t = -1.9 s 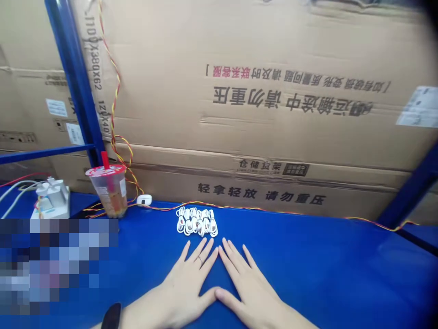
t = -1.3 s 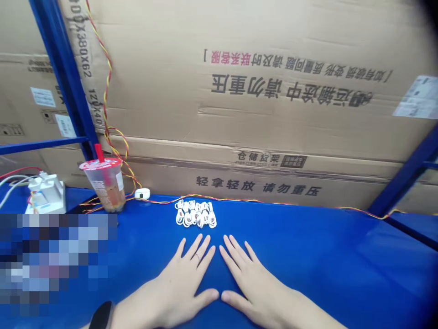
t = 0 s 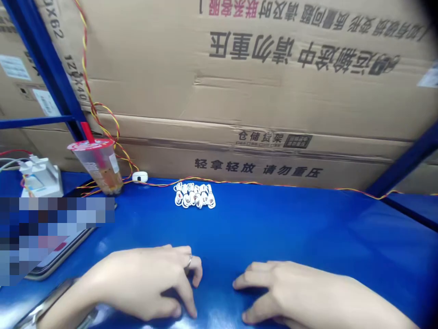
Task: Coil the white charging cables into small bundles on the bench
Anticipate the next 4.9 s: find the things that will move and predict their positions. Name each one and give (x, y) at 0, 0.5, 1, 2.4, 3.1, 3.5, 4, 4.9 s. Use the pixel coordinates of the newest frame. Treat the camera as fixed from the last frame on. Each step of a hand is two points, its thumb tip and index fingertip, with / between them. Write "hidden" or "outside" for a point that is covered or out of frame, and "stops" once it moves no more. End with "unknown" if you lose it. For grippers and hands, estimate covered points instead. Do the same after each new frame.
white charging cable: (211, 196) (211, 196) (211, 196) (210, 198) (209, 227) (211, 235) (210, 235) (179, 213)
thin black twist tie: hidden hidden hidden hidden (211, 224) (211, 233) (214, 234) (219, 232)
left hand: (185, 295)/(203, 310) (189, 300)/outside (194, 299)/outside (188, 201)/(187, 211) (209, 223)/(215, 213) (216, 235)/(222, 224) (216, 236)/(217, 228) (195, 208)/(188, 201)
right hand: (271, 311)/(245, 326) (277, 314)/outside (277, 273)/(253, 289) (214, 198)/(216, 197) (213, 226)/(211, 224) (215, 234)/(216, 235) (217, 234)/(221, 240) (236, 219)/(238, 225)

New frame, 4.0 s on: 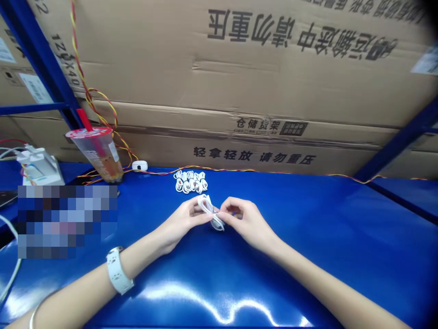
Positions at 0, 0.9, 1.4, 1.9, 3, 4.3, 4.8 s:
white charging cable: (211, 213) (182, 195) (194, 211) (201, 220) (197, 212) (195, 208) (198, 216)
thin black twist tie: (215, 213) (219, 212) (221, 211) (223, 232) (217, 220) (216, 211) (218, 211)
left hand: (217, 214)/(218, 208) (197, 191)/(190, 186) (216, 214)/(213, 214) (212, 225)/(201, 230) (214, 219)/(208, 223) (209, 209)/(205, 214) (198, 208)/(206, 210)
right hand: (218, 213)/(222, 218) (234, 200)/(237, 206) (229, 204)/(231, 210) (232, 230)/(237, 234) (223, 220)/(222, 226) (225, 213)/(224, 215) (225, 207)/(228, 220)

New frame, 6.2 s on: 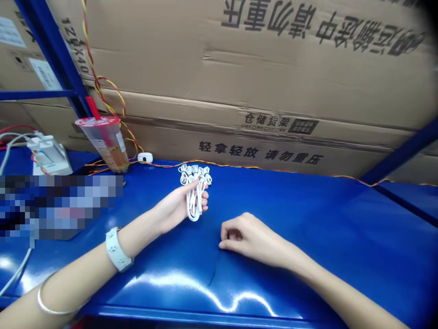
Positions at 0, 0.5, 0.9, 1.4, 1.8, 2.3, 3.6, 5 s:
white charging cable: (194, 200) (203, 208) (198, 199) (197, 203) (214, 235) (216, 237) (208, 209) (204, 205)
thin black twist tie: (214, 271) (216, 247) (216, 251) (224, 264) (231, 265) (234, 247) (225, 216) (221, 221)
left hand: (200, 181)/(209, 187) (205, 186)/(217, 195) (198, 182)/(208, 189) (207, 191)/(209, 191) (225, 258)/(220, 250) (224, 245)/(219, 251) (223, 217)/(214, 221) (219, 219)/(205, 218)
right hand: (219, 245)/(227, 248) (222, 233)/(225, 239) (228, 242)/(225, 243) (232, 262)/(236, 260) (250, 266)/(247, 256) (242, 243)/(244, 248) (227, 213)/(227, 217) (233, 228)/(225, 225)

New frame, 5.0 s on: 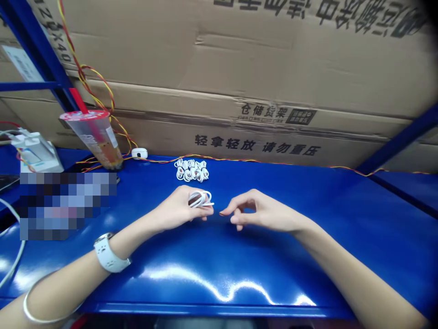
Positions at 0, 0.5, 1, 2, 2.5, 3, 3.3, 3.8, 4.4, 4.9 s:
white charging cable: (201, 199) (200, 202) (200, 199) (203, 216) (205, 220) (198, 214) (186, 196) (195, 200) (213, 205) (202, 190)
thin black twist tie: (218, 215) (221, 215) (222, 213) (224, 234) (227, 232) (225, 235) (229, 250) (223, 254) stops
left hand: (216, 212)/(201, 212) (215, 215)/(215, 214) (215, 209)/(210, 211) (214, 233)/(203, 234) (216, 237)/(203, 237) (209, 232)/(196, 231) (208, 198)/(202, 200) (199, 178)/(208, 191) (206, 183)/(218, 188) (193, 174)/(199, 175)
right hand: (230, 222)/(222, 218) (234, 224)/(224, 219) (233, 219)/(230, 218) (237, 240)/(239, 240) (244, 240)/(244, 238) (243, 241)/(243, 239) (239, 254)/(242, 250) (222, 240)/(226, 236) (217, 210)/(223, 210) (259, 182)/(261, 184)

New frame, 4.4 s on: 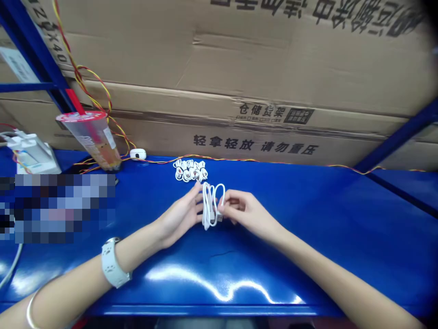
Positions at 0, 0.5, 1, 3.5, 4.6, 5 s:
white charging cable: (211, 206) (200, 190) (218, 183) (277, 197) (280, 185) (308, 189)
left hand: (204, 183)/(216, 188) (191, 175)/(198, 175) (201, 184)/(200, 178) (147, 146)/(149, 158) (208, 201)/(207, 198) (209, 203)/(214, 200)
right hand: (216, 210)/(221, 210) (257, 182)/(259, 184) (306, 175)/(304, 181) unknown

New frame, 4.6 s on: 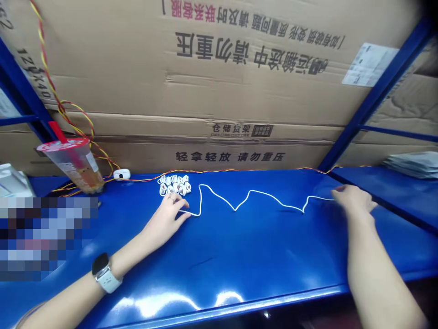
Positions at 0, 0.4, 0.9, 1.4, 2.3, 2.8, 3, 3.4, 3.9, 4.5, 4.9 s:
white charging cable: (251, 191) (260, 192) (259, 178) stops
white charging cable: (186, 185) (186, 185) (186, 185) (186, 185) (190, 177) (190, 205) (191, 205) (187, 210) (179, 211) (170, 209) (166, 206)
thin black twist tie: hidden hidden hidden hidden (190, 176) (190, 205) (190, 206) (188, 211) (186, 216) (187, 210) (190, 214)
left hand: (190, 212)/(190, 210) (191, 214)/(196, 211) (193, 219)/(197, 208) (188, 213)/(192, 204) (180, 197)/(184, 192) (192, 212)/(196, 196) (191, 213)/(197, 196) (190, 215)/(192, 203) (188, 217)/(186, 205) (183, 207)/(178, 204) (189, 217)/(172, 218)
right hand: (332, 191)/(333, 191) (230, 196)/(227, 187) (234, 203)/(222, 207) (243, 197)/(226, 195) (190, 179)/(192, 183) (188, 208)/(192, 204) (188, 210)/(196, 205) (187, 211)/(198, 211) (186, 213)/(198, 214) (190, 207)/(201, 209) (189, 215)/(191, 215)

